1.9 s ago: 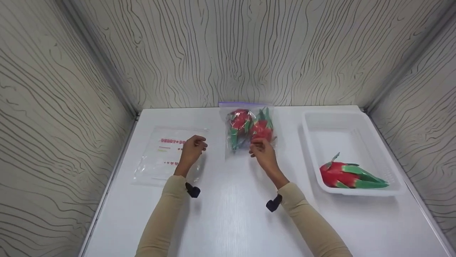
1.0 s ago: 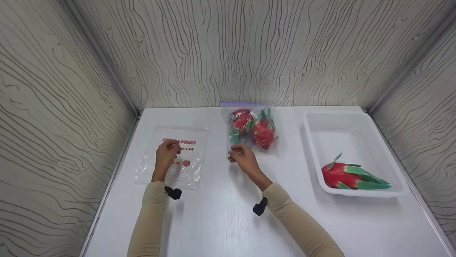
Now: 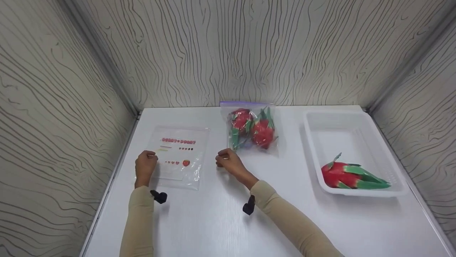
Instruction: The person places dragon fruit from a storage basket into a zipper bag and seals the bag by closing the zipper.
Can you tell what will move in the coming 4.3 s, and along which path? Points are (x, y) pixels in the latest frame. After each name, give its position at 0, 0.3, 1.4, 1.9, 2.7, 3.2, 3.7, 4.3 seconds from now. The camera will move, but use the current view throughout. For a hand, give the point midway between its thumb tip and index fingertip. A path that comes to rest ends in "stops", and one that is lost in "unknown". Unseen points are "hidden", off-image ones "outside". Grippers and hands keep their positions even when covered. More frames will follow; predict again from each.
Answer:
clear zipper bag with pink print: (173, 156) (173, 156) (186, 158) (189, 161) (190, 156) (192, 153) (200, 150) (209, 146)
left hand: (161, 162) (154, 164) (160, 167) (164, 166) (165, 163) (167, 160) (173, 153) (181, 150)
right hand: (223, 162) (221, 164) (221, 167) (221, 168) (223, 164) (226, 160) (233, 155) (240, 143)

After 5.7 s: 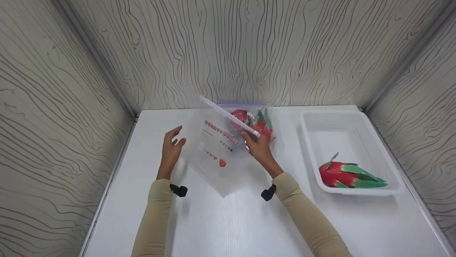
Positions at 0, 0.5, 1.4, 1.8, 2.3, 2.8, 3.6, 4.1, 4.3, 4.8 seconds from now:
clear zipper bag with pink print: (219, 145) (222, 144) (225, 146) (224, 148) (225, 149) (228, 151) stops
left hand: (189, 139) (214, 140) (235, 135) (235, 138) (237, 139) (241, 147) (241, 149) (230, 148) (224, 147) (215, 146)
right hand: (247, 140) (247, 141) (243, 148) (239, 154) (241, 150) (241, 148) (244, 151) (250, 149) (253, 148) (256, 149)

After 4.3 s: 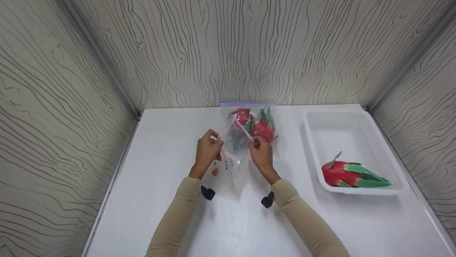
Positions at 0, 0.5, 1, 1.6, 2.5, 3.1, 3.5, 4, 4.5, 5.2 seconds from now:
left hand: (227, 145) (218, 145) (218, 141) stops
right hand: (256, 147) (258, 148) (255, 146) (253, 144) (264, 138) (274, 137) (280, 137) (288, 138) (298, 138) (309, 139)

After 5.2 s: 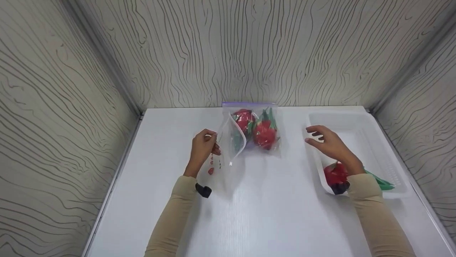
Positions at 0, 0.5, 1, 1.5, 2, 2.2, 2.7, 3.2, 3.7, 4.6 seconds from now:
right hand: (312, 140) (319, 143) (327, 144) (334, 147) (339, 152) (341, 155) (344, 163) (345, 170) (348, 177) (347, 179)

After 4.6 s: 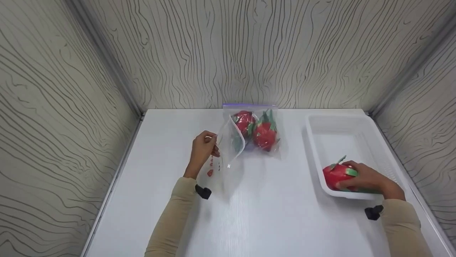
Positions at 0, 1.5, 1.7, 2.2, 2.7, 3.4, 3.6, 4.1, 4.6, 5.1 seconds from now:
red and green dragon fruit: (348, 178) (346, 173) (345, 171) (343, 165) (343, 158) (342, 154) (341, 153) (339, 149) (337, 145) (335, 142)
right hand: (346, 181) (345, 173) (345, 171) (346, 166) (345, 161) (344, 158) (343, 156) (340, 152) (339, 149) (338, 146)

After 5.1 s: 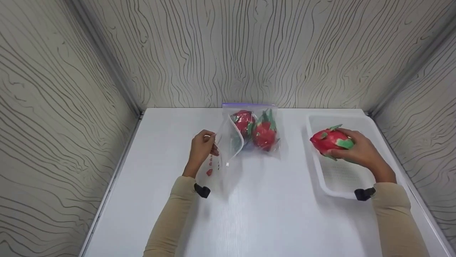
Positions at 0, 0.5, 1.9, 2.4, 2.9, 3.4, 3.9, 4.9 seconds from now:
red and green dragon fruit: (335, 143) (333, 140) (323, 134) (319, 130) (313, 128) (307, 126) (301, 126) (291, 125)
right hand: (338, 146) (336, 144) (326, 138) (322, 135) (316, 132) (310, 131) (304, 131) (294, 130)

